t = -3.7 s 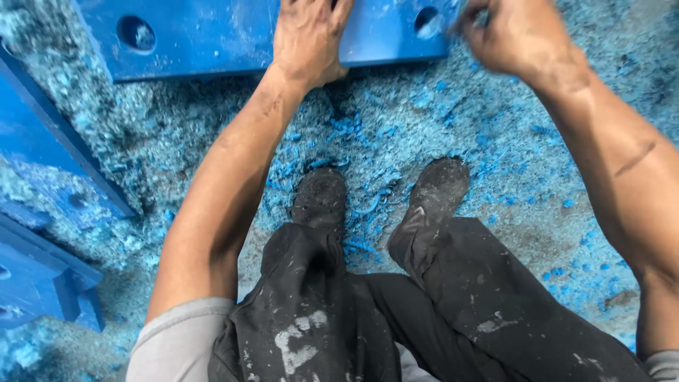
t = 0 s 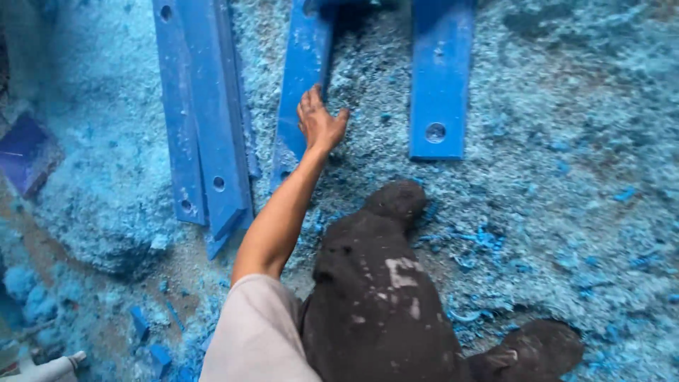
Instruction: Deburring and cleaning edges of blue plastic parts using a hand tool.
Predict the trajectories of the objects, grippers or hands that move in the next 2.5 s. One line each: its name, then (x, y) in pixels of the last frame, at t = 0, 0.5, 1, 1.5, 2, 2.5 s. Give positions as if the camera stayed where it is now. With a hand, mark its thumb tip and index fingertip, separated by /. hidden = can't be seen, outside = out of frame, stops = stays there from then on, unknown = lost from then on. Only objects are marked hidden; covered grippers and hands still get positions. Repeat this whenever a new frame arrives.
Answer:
blue plastic plate with two holes and slanted end: (301, 90) (300, 142) (442, 177) (466, 144) (455, 140) (476, 147)
grey-handled deburring tool: hidden hidden (677, 358) (573, 241) (564, 206) (592, 266)
left hand: (342, 111)/(316, 88) (323, 135)/(272, 118) (421, 211)/(443, 144) (462, 188)/(518, 140) (461, 182)/(512, 148) (464, 187)/(524, 145)

